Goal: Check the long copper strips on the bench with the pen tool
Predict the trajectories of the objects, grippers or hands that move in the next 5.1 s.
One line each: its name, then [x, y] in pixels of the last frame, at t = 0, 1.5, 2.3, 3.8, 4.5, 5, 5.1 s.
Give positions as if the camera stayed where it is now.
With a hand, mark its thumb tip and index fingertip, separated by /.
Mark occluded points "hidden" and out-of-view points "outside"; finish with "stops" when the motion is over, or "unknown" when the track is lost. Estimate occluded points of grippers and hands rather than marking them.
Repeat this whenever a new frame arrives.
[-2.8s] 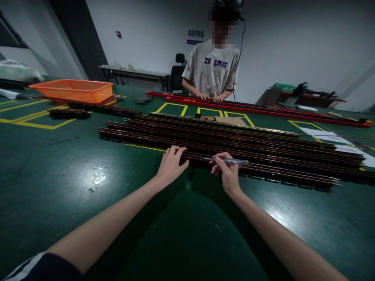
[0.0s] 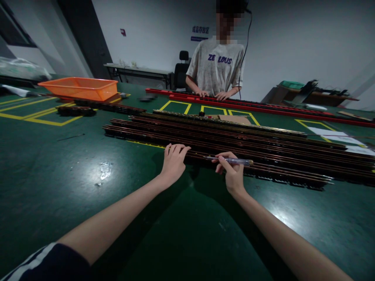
left hand: [176, 158]/[189, 149] [184, 159]/[192, 150] [185, 159]/[192, 149] [189, 159]/[193, 149] stops

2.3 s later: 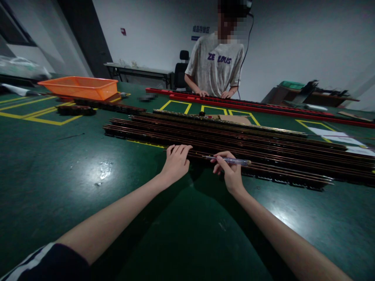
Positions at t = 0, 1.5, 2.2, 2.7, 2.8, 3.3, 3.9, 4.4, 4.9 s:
long copper strip with black base: [244, 169] [244, 169] [244, 169] [244, 169] [244, 169] [244, 169] [244, 169] [240, 168] [234, 166]

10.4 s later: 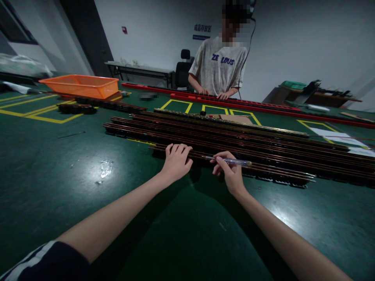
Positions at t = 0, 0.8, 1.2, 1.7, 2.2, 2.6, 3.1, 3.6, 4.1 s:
long copper strip with black base: [228, 165] [228, 165] [228, 165] [228, 165] [227, 165] [223, 165] [218, 163] [212, 162] [212, 163]
left hand: [189, 158]/[191, 150] [191, 158]/[191, 149] [192, 158]/[192, 150] [192, 158]/[192, 150] [191, 158]/[192, 150] [188, 157]/[192, 149] [184, 157]/[193, 149] [179, 158]/[191, 149] [179, 157]/[191, 149]

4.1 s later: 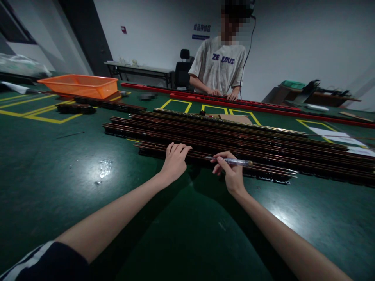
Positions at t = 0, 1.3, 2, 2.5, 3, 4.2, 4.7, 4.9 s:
left hand: [178, 157]/[191, 149] [192, 159]/[193, 150] [193, 159]/[192, 150] [192, 158]/[192, 150] [192, 158]/[192, 150] [191, 158]/[192, 150] [188, 157]/[191, 149] unknown

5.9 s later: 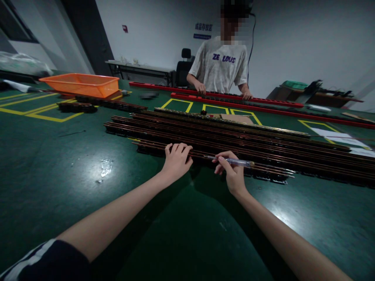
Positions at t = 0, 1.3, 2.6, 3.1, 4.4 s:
long copper strip with black base: [209, 162] [209, 162] [200, 159] stops
left hand: [189, 157]/[192, 149] [190, 156]/[191, 150] [181, 156]/[191, 149] [179, 157]/[191, 149] [187, 158]/[195, 150]

